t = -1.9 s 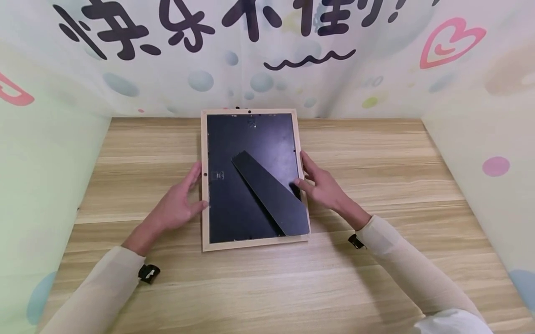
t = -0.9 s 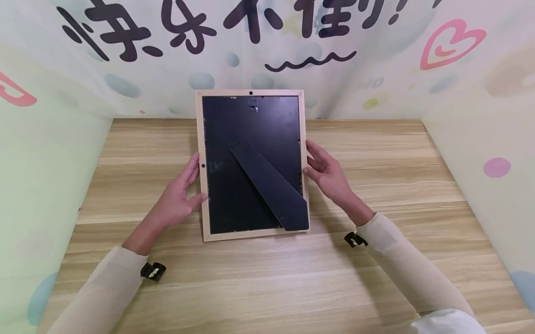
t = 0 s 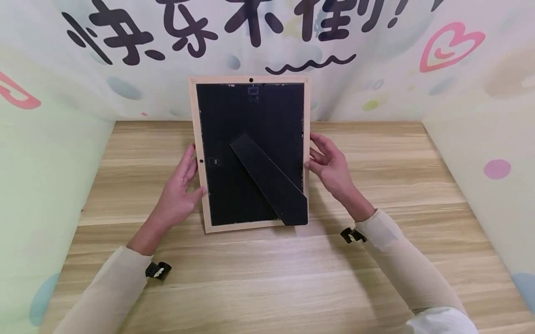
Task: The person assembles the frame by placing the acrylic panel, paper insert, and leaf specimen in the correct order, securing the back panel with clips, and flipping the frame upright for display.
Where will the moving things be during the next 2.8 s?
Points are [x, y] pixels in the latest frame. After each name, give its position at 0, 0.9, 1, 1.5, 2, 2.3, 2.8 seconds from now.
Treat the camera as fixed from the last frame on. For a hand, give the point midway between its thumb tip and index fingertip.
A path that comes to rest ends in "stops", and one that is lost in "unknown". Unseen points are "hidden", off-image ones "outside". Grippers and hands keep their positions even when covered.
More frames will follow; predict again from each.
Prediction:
wooden picture frame with black stand: [253, 155] [254, 143] [254, 142] [252, 138] [253, 133] [254, 131] hidden
left hand: [200, 166] [201, 157] [200, 157] [198, 153] stops
right hand: [306, 150] [310, 139] [310, 138] [309, 135] stops

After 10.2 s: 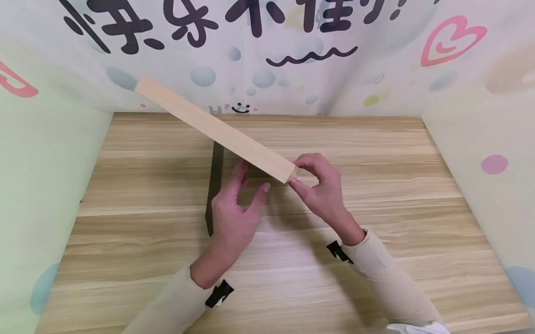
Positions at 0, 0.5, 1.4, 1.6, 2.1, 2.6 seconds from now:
wooden picture frame with black stand: [224, 134] [220, 135] [214, 141] [213, 142] [212, 140] hidden
left hand: [258, 171] [266, 168] [263, 175] [260, 178] [253, 184] unknown
right hand: [289, 171] [284, 175] [267, 185] [265, 186] [261, 187] unknown

